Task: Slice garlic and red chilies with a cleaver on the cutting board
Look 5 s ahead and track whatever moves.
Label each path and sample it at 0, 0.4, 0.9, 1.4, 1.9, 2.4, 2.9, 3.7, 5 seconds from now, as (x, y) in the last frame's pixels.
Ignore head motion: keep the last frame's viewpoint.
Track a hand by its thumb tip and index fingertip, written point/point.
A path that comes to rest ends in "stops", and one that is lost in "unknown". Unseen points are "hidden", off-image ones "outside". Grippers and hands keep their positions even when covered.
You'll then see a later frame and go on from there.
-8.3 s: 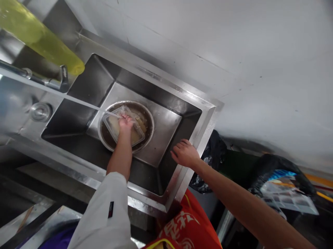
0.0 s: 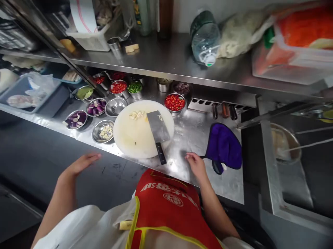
cleaver with black handle: (159, 131) (156, 130) (154, 135) (153, 137) (149, 134) (148, 132) (153, 135) (151, 135) (147, 134)
peeled garlic clove: hidden hidden (137, 116) (145, 128) (146, 127) (146, 128) (148, 128) (146, 129) (145, 130)
left hand: (101, 153)/(99, 154) (127, 124)/(128, 123) (138, 118)/(137, 118) (146, 130)/(146, 128) (146, 129)/(147, 130) (146, 129)/(147, 132) (141, 131)/(147, 134) (146, 129)/(146, 129) (145, 131)/(146, 133)
right hand: (187, 155)/(186, 154) (157, 153)/(161, 142) (158, 161)/(162, 149) (156, 159)/(161, 152) (156, 158)/(159, 151) (154, 150)/(156, 145) (158, 155)/(160, 150) (154, 156)/(153, 151) (153, 153)/(154, 149)

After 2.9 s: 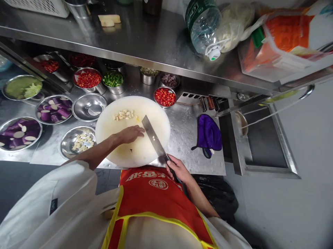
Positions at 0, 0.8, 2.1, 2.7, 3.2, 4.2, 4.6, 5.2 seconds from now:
peeled garlic clove: hidden hidden hidden hidden (133, 124) (141, 128) stops
left hand: (136, 136)/(143, 138) (141, 132)/(140, 132) (141, 135)/(141, 136) (122, 124)/(122, 121) (133, 125)/(133, 124) (141, 131)/(142, 128) (140, 132)/(141, 131) (140, 132)/(141, 132)

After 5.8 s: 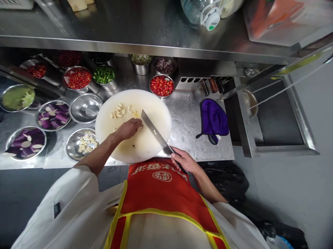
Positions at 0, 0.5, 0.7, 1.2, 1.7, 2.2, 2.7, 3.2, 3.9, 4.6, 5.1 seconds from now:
cleaver with black handle: (156, 133) (156, 133) (154, 136) (151, 139) (149, 138) (154, 136) (153, 136) (153, 136) (151, 137) (155, 134) (154, 135)
peeled garlic clove: hidden hidden hidden hidden hidden hidden hidden (125, 119) (139, 127) stops
left hand: (137, 129)/(143, 128) (139, 131)/(141, 129) (139, 132)/(139, 127) (139, 131)/(140, 131) (139, 131)/(140, 132) (129, 135)/(130, 136) (130, 124)/(131, 126) (127, 122)/(130, 122) (139, 128)/(140, 130) (136, 127)/(140, 127) (139, 130)/(141, 129)
right hand: (171, 154)/(167, 146) (170, 155)/(166, 147) (169, 158)/(165, 149) (166, 161)/(162, 153) (164, 159)/(160, 151) (169, 157)/(164, 150) (167, 157)/(164, 149) (167, 157)/(163, 149) (167, 160)/(163, 152) (169, 155)/(165, 147) (168, 158)/(164, 150)

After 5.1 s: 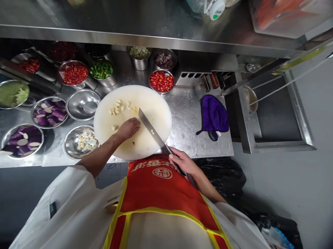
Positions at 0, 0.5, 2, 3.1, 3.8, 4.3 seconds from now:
peeled garlic clove: hidden hidden (135, 106) (142, 120) (142, 125) (146, 125)
left hand: (139, 127)/(140, 126) (139, 126)/(139, 128) (132, 110)/(136, 111) (141, 123)/(143, 125) (141, 125)/(142, 127) (140, 128)/(147, 130)

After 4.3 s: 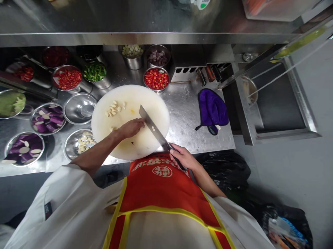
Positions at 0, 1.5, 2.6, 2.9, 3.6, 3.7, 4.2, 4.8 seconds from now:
cleaver with black handle: (155, 129) (150, 129) (151, 130) (150, 129) (150, 129) (151, 129) (152, 132) (148, 127)
peeled garlic clove: hidden hidden hidden hidden (124, 114) (132, 119) (141, 124) (141, 124)
left hand: (138, 128)/(145, 129) (142, 128)/(142, 129) (113, 114)/(115, 114) (117, 114)/(119, 113) (123, 117)/(126, 118) (131, 123)/(132, 124) (140, 126)/(141, 126) (140, 126)/(142, 126)
right hand: (169, 150)/(165, 142) (165, 149)/(161, 143) (166, 151)/(160, 145) (165, 151)/(161, 143) (165, 151)/(160, 144) (166, 151)/(161, 144) (167, 154)/(163, 146) (162, 146)/(158, 142)

